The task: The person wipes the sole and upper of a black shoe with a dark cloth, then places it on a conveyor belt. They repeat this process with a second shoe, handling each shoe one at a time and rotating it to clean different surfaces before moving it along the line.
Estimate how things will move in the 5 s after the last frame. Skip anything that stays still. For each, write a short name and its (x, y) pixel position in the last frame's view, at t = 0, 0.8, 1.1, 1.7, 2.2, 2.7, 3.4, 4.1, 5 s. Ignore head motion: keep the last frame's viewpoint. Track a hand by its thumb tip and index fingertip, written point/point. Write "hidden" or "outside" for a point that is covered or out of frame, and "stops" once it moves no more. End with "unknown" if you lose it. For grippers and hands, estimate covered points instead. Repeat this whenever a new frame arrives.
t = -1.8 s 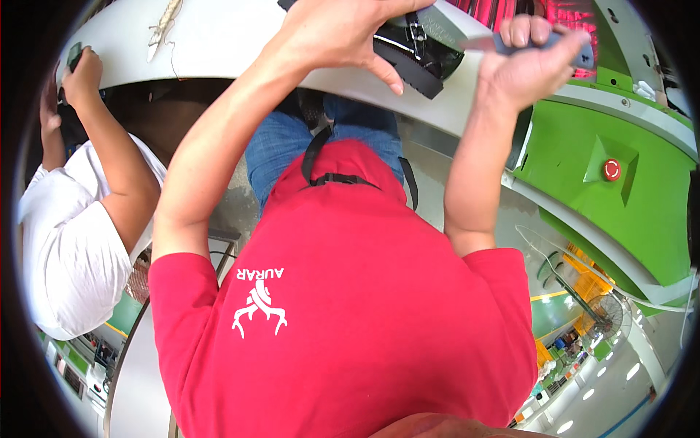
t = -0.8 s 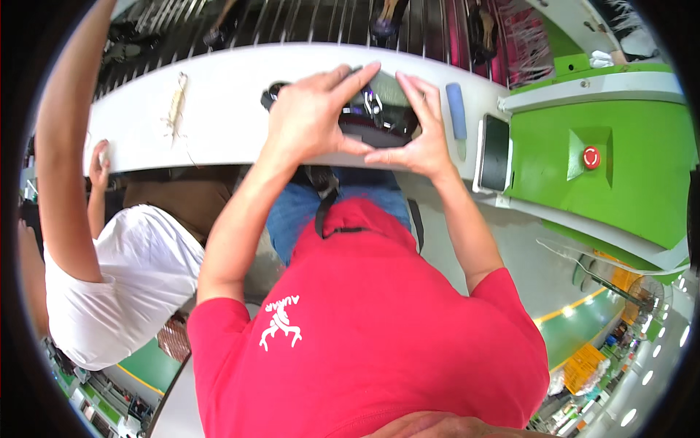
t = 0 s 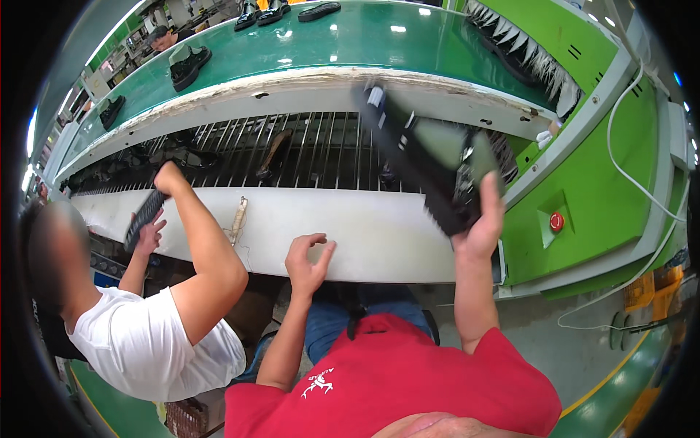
black patent buckle shoe on green last: (429, 162) (339, 38) stops
black rubber sole: (514, 64) (514, 64) (500, 53) (512, 59) (485, 209) (408, 233) (420, 233) (385, 273) (336, 243)
left hand: (328, 242)/(322, 237) (337, 249)/(329, 247) (334, 250)/(329, 249) (324, 245)/(323, 245) (367, 174)/(359, 145) (365, 232)/(364, 213) (367, 205)/(363, 185) (322, 212)/(334, 193) (310, 193)/(311, 194)
right hand: (490, 174)/(476, 156) (394, 18)/(411, 11) (507, 62)/(530, 64) (526, 28)/(549, 22) (401, 163)/(425, 121) (397, 242)/(405, 227) (404, 217)/(420, 193) (380, 237)/(384, 225) (379, 201)/(387, 181)

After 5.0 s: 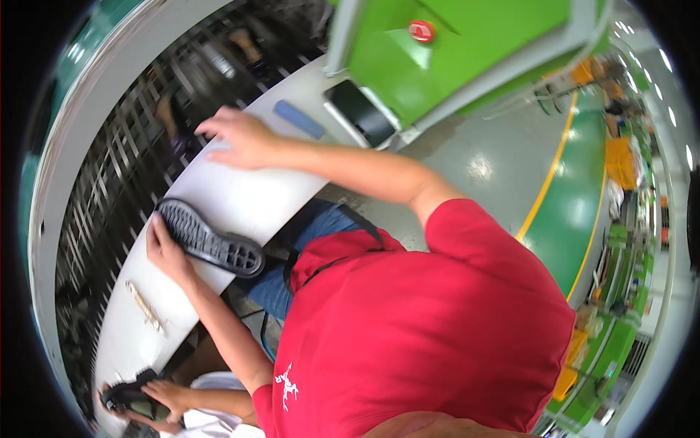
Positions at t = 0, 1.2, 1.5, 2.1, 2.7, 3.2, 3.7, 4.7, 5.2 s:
black rubber sole: (210, 238) (208, 239) (200, 227) (210, 209) (227, 226) (207, 199) (202, 212) (155, 203) (157, 199)
black patent shoe upper on green last: (175, 124) (222, 134) (233, 148) (254, 134) (245, 138) (241, 139) (251, 135) (237, 210) (238, 211)
left hand: (156, 216)/(160, 212) (163, 211)/(160, 205) (150, 204)/(152, 197) (158, 201)/(149, 192) (147, 192)/(156, 172) (142, 171)/(153, 160) (120, 216)/(142, 172) (188, 197)/(151, 180) (191, 193)/(151, 178)
right hand: (209, 160)/(201, 134) (224, 156)/(233, 110) (221, 165)/(234, 127) (189, 193)/(185, 160) (200, 166)/(194, 175) (242, 155)/(241, 114) (273, 189)/(277, 128) (286, 254)/(270, 193) (288, 255)/(271, 194)

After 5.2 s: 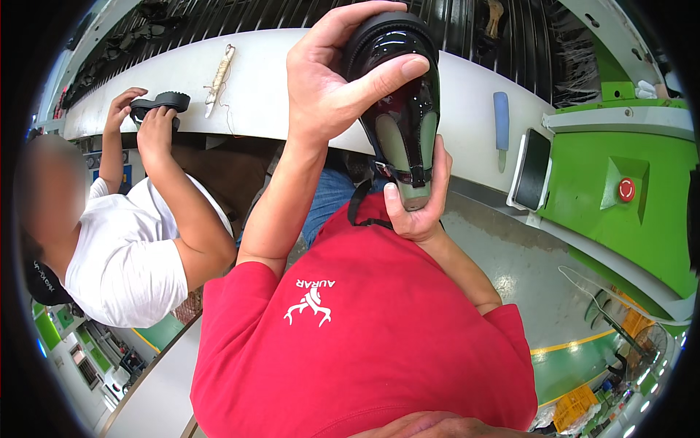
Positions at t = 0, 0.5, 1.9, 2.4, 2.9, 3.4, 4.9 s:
black rubber sole: (383, 24) (383, 26) (397, 59) (420, 65) (403, 63) (354, 94) (394, 168)
black patent shoe upper on green last: (402, 115) (401, 118) (445, 106) (470, 93) (456, 96) (332, 146) (359, 192)
left hand: (421, 61)/(397, 7) (419, 63)/(394, 9) (422, 86)/(406, 33) (415, 94)/(408, 61) (391, 84)/(391, 69) (276, 83)/(298, 69) (332, 129)/(341, 104)

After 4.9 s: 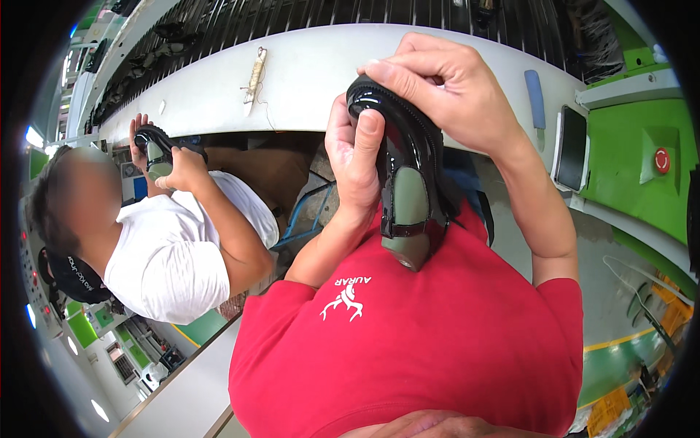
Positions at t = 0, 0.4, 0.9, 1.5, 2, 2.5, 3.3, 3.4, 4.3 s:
black rubber sole: (434, 148) (425, 140) (384, 93) (379, 126) (477, 139) (463, 48) (458, 51) (456, 52) (480, 57)
black patent shoe upper on green last: (402, 175) (396, 177) (369, 140) (417, 114) (492, 103) (402, 58) (404, 52) (403, 49) (432, 57)
left hand: (370, 112)/(377, 91) (340, 109)/(381, 98) (306, 75)/(320, 73) (408, 60)/(386, 25) (446, 121)/(411, 39) (425, 78)/(387, 19) (415, 40)/(385, 16) (415, 37)/(385, 13) (448, 68)/(418, 15)
right hand: (378, 73)/(376, 77) (410, 98)/(390, 95) (412, 227)/(427, 160) (438, 180)/(471, 134) (507, 119)/(516, 68) (513, 21)/outside outside outside (511, 23)/outside

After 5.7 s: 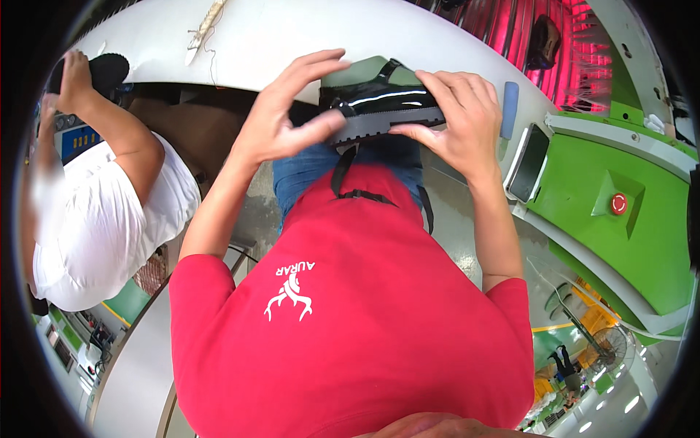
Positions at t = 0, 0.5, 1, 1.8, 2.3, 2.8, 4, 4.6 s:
black rubber sole: (385, 124) (384, 133) (393, 131) (461, 79) (405, 76) (411, 79) (379, 100) (440, 41)
black patent shoe upper on green last: (381, 92) (383, 97) (391, 95) (396, 80) (424, 58) (432, 63) (410, 79) (484, 17)
left hand: (339, 126)/(351, 71) (368, 156)/(381, 79) (363, 143)/(389, 81) (438, 121)/(438, 32) (385, 79)/(385, 23) (392, 76)/(387, 27) (367, 89)/(338, 21) (302, 36)/(324, 13)
right hand: (402, 128)/(424, 74) (402, 135)/(439, 90) (418, 140)/(455, 100) (408, 161)/(484, 87) (422, 108)/(485, 55) (415, 116)/(483, 65) (456, 102)/(462, 80) (569, 90)/(571, 63)

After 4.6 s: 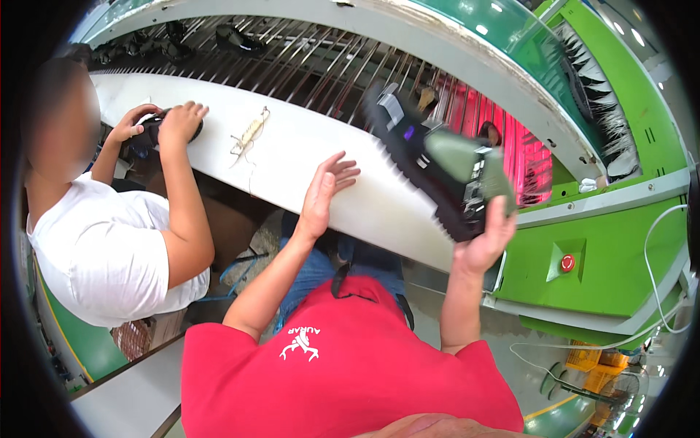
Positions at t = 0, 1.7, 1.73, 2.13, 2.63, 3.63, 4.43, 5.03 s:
left hand: (332, 173)/(343, 155) (362, 210)/(361, 200) (361, 210)/(361, 201) (361, 208)/(362, 200) (370, 183)/(368, 185) (414, 128)/(413, 125) (425, 139)/(422, 138) (430, 144)/(426, 144)
right hand: (502, 200)/(504, 180) (409, 195)/(411, 187) (408, 196)/(410, 187) (400, 201)/(403, 189) (397, 190)/(403, 178) (419, 129)/(417, 128) (588, 104)/(597, 112) (606, 143)/(613, 154)

